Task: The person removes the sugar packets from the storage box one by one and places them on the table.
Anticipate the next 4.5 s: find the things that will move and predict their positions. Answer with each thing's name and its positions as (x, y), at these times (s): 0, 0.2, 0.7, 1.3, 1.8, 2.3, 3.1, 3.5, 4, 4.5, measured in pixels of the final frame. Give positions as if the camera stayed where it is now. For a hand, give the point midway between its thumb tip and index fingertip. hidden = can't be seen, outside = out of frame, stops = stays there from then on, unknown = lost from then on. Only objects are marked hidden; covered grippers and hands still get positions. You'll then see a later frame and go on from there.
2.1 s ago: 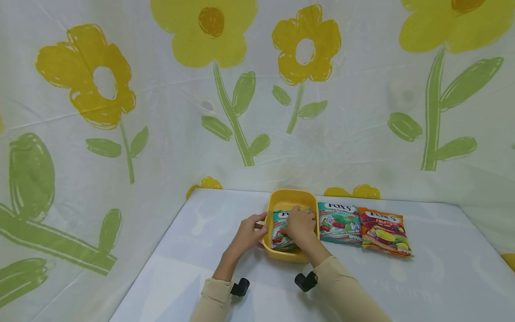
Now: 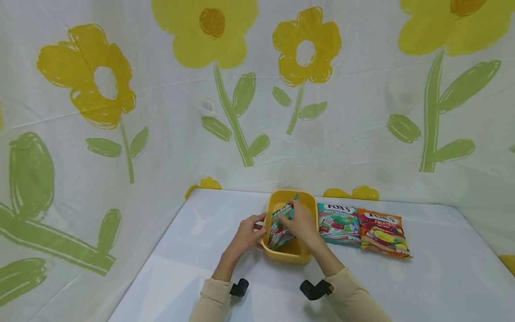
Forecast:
teal Fox's candy packet: (283, 224) (283, 225) (285, 225) (285, 222) (290, 224) (299, 226) (326, 232) (337, 236) (343, 248) (341, 255)
right hand: (282, 210) (283, 210) (284, 212) (287, 209) (295, 209) (307, 211) (337, 217) (349, 221) (355, 230) (350, 237)

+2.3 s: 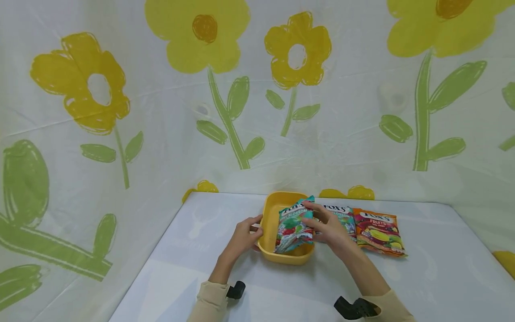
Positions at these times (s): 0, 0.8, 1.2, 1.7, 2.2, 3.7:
teal Fox's candy packet: (295, 226) (320, 232) (332, 236) (338, 247) (336, 255) (339, 264)
right hand: (302, 211) (331, 217) (344, 221) (349, 230) (345, 236) (346, 257)

